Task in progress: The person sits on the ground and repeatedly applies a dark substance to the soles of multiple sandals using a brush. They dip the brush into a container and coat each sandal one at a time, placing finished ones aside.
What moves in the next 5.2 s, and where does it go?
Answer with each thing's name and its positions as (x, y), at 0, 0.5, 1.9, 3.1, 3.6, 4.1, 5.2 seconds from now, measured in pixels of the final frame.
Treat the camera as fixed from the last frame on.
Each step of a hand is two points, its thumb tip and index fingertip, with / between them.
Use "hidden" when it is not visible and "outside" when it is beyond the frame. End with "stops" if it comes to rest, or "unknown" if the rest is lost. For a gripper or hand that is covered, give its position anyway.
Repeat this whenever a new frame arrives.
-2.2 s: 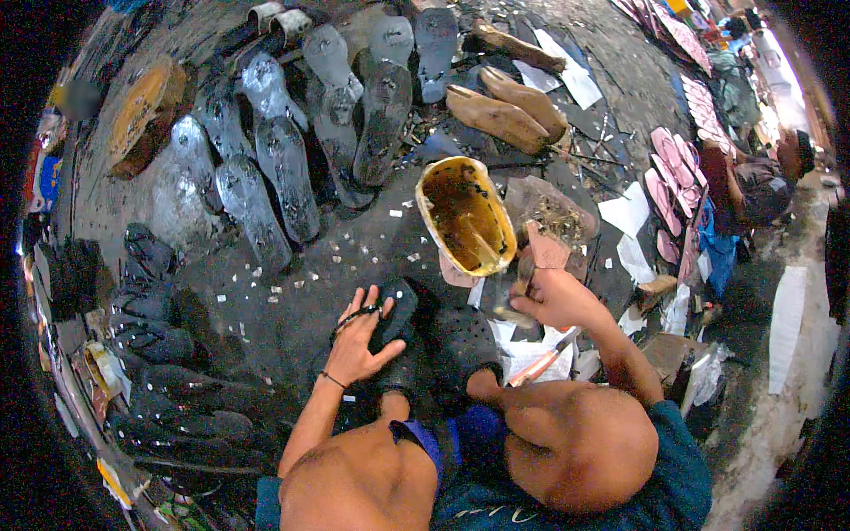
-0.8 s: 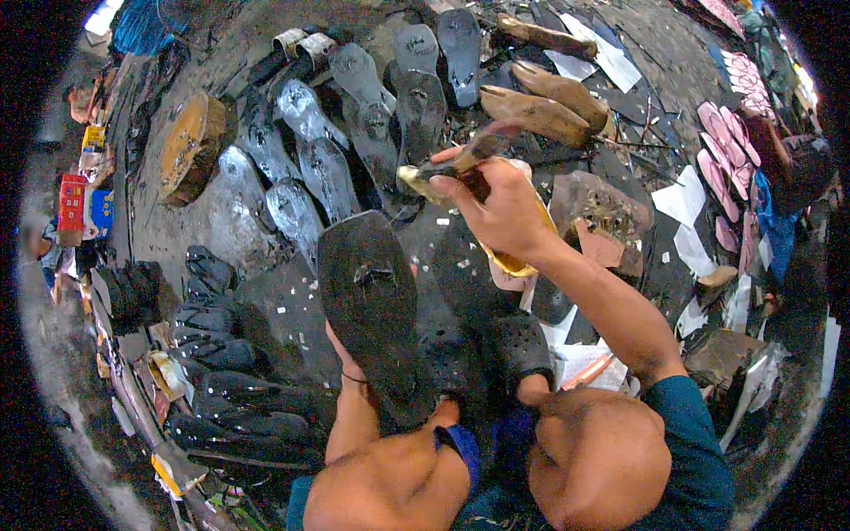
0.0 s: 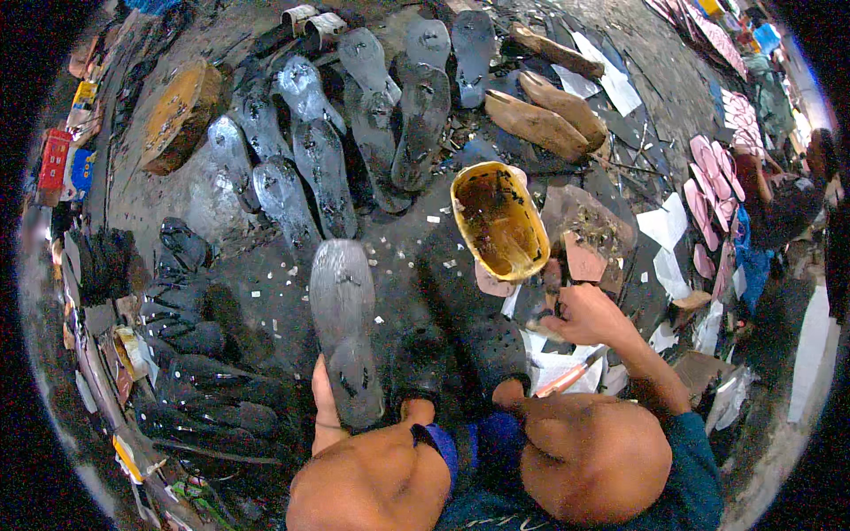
wooden-handled glue brush: (550, 292) (390, 292) (551, 215) (411, 328) (424, 421) (408, 323) (540, 274)
black sandal: (347, 332) (333, 246) (330, 260) (345, 232) (369, 223) (342, 238) (490, 125)
left hand: (323, 340)/(354, 326) (297, 276)/(342, 250) (297, 276)/(325, 262) (308, 254)/(343, 233) (333, 221)/(379, 213) (321, 262)/(353, 243) (460, 242)/(446, 211)
right hand: (547, 322)/(550, 307) (396, 298)/(378, 274) (524, 234)/(534, 222) (408, 337)/(390, 316) (411, 402)/(369, 396) (411, 335)/(391, 315) (540, 276)/(537, 257)

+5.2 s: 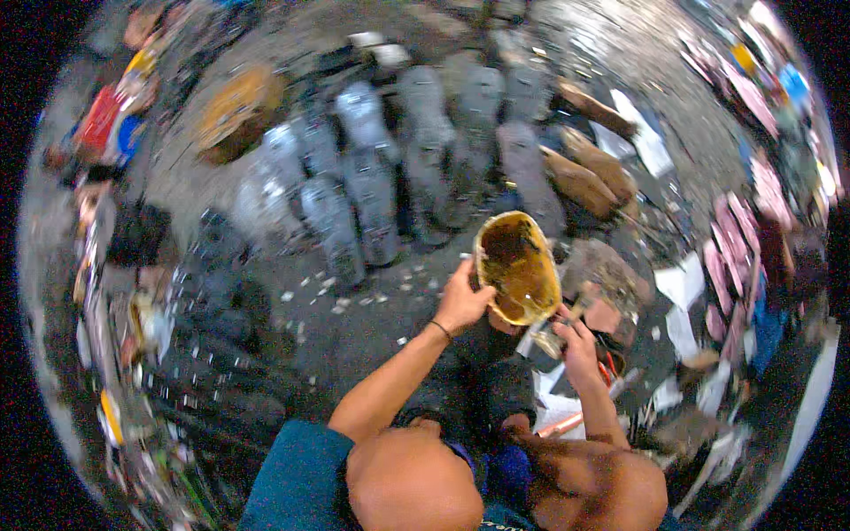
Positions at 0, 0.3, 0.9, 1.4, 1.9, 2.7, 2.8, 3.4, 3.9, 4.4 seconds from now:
wooden-handled glue brush: (558, 325) (583, 327) (549, 265) (574, 318) (491, 294) (413, 299) (460, 200) (458, 196) (511, 265) (558, 325)
yellow plastic glue container: (518, 268) (504, 285) stops
black sandal: hidden hidden (261, 411) (372, 354) (389, 347) (407, 352) (400, 342) (395, 339) (346, 360) (365, 325)
left hand: (489, 285)/(482, 255) (410, 338)/(392, 312) (251, 405)/(233, 393) (417, 361)/(387, 329) (352, 309)/(379, 298) (374, 301)/(416, 282) (372, 295)/(409, 273) (362, 304)/(395, 285) (309, 356)/(335, 344) (341, 344)/(365, 334)
right hand: (557, 327)/(557, 309) (584, 325)/(579, 313) (538, 277)/(549, 261) (556, 330)/(571, 317) (467, 318)/(467, 291) (403, 324)/(398, 305) (442, 214)/(450, 198) (428, 240)/(426, 221) (500, 271)/(505, 259) (530, 354)/(528, 338)

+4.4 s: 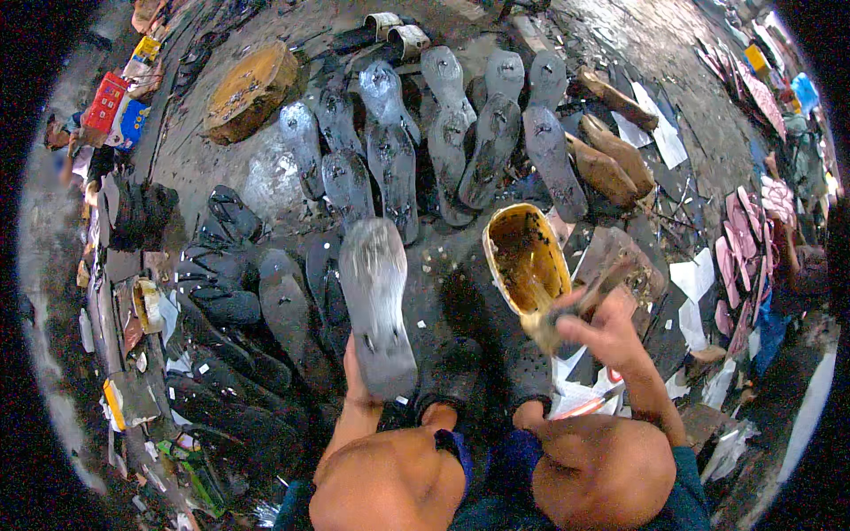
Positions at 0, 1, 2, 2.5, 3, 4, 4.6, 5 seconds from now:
wooden-handled glue brush: (578, 303) (422, 302) (445, 361) (562, 285) (576, 286) (492, 196) (518, 200) (461, 359)
black sandal: (379, 308) (424, 260) (418, 214) (411, 89) stops
black sandal: (327, 289) (327, 289) (327, 289) (327, 289) (341, 314) (456, 321) (448, 314) (382, 305)
left hand: (353, 329)/(377, 318) (374, 276)/(408, 268) (388, 216)/(418, 207) (389, 189)/(376, 180) (370, 356)/(364, 333) (399, 271)/(431, 260) (383, 276)/(431, 253) (329, 282)/(363, 258)
right hand: (551, 333)/(547, 316) (438, 413)/(406, 401) (442, 378)/(426, 358) (546, 293)/(546, 284) (567, 297)/(584, 293) (478, 227)/(472, 202) (489, 223)/(484, 205) (457, 385)/(447, 367)

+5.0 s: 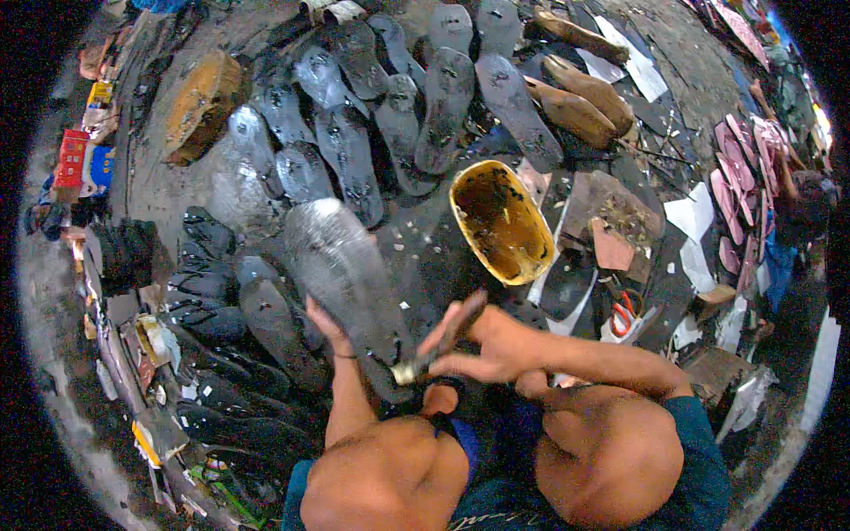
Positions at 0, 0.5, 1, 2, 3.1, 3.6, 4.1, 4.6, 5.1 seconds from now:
wooden-handled glue brush: (441, 340) (553, 280) (398, 286) (414, 320) (488, 201) (536, 270) (461, 207) (430, 234) (454, 139)
black sandal: (351, 295) (357, 313) (344, 226) (389, 213) (397, 38) stops
black sandal: (278, 323) (278, 323) (278, 323) (278, 323) (267, 323) (398, 323) (401, 296) (378, 300) (366, 306)
left hand: (304, 278)/(334, 246) (347, 324)/(376, 307) (318, 258)/(364, 232) (365, 243)/(399, 231) (292, 348)/(251, 352) (420, 348)/(386, 324) (368, 238)/(399, 225) (326, 264)/(365, 235) (322, 278)/(346, 244)
right hand: (440, 368)/(428, 351) (540, 296)/(561, 284) (415, 306)/(383, 284) (411, 308)/(374, 291) (477, 207)/(485, 194) (518, 279)/(519, 275) (431, 240)/(427, 212) (415, 254)/(405, 232) (426, 165)/(426, 147)

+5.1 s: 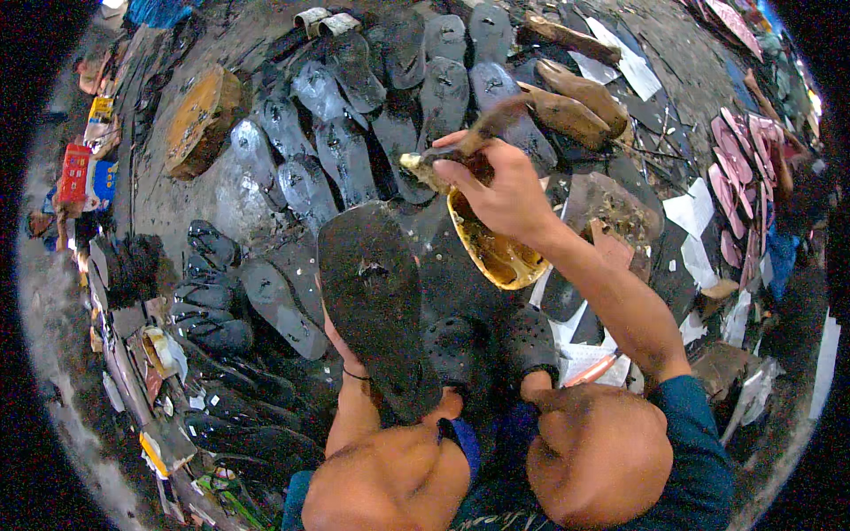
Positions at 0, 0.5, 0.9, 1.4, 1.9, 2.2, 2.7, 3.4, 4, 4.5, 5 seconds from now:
wooden-handled glue brush: (462, 143) (509, 214) (551, 264) (438, 387) (414, 233) (421, 324) (563, 266) (538, 221) (550, 236) (431, 237) (448, 307)
black sandal: (376, 308) (381, 324) (357, 300) (339, 223) (411, 246) (402, 224) (457, 54) (459, 30) stops
black sandal: (283, 309) (283, 309) (283, 309) (283, 309) (283, 309) (283, 309) (283, 309) (283, 352) (426, 323) (423, 289) (403, 289)
left hand: (331, 281)/(355, 248) (343, 343)/(369, 324) (338, 308)/(366, 293) (314, 259)/(352, 232) (350, 257)/(390, 243) (357, 243)/(397, 230) (430, 67)/(454, 61) (327, 353)/(293, 346) (449, 346)/(443, 307) (366, 245)/(382, 228) (335, 271)/(377, 240)
right hand: (436, 169)/(435, 151) (501, 222)/(507, 208) (534, 302)/(527, 280) (440, 372)/(401, 363) (406, 252)/(370, 218) (419, 316)/(378, 293) (533, 285)/(535, 266) (520, 240)/(531, 230) (563, 227)/(539, 233) (422, 257)/(410, 229) (442, 316)/(429, 300)

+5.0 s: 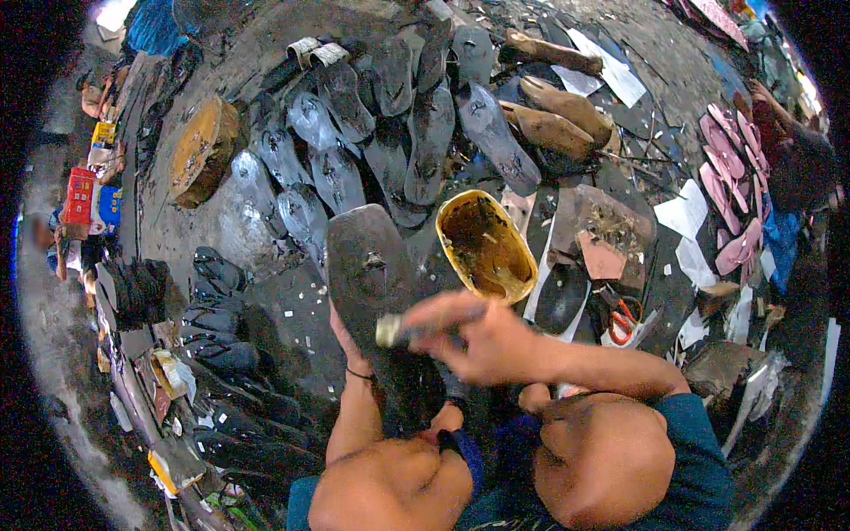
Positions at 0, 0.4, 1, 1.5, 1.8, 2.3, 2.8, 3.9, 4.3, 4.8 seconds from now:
wooden-handled glue brush: (428, 323) (441, 184) (487, 229) (480, 256) (401, 351) (410, 332) (432, 345) (486, 303) (538, 233) (547, 266)
black sandal: (380, 308) (397, 322) (393, 340) (365, 282) (342, 257) (343, 247) (391, 248) (299, 144) (290, 133) (290, 133)
left hand: (328, 294)/(366, 263) (343, 293)/(377, 259) (360, 365)/(381, 348) (345, 291)/(374, 277) (326, 291)/(359, 271) (318, 282)/(347, 255) (358, 265)/(392, 246) (288, 169)/(298, 147) (343, 274)/(350, 264) (208, 278)/(211, 280)
right hand: (423, 331)/(409, 317) (426, 201)/(425, 188) (483, 230)/(487, 216) (454, 289)/(447, 269) (411, 355)/(375, 342) (411, 352)/(372, 320) (413, 342)/(379, 329) (465, 325)/(461, 311) (525, 247)/(533, 232) (533, 274)/(551, 264)

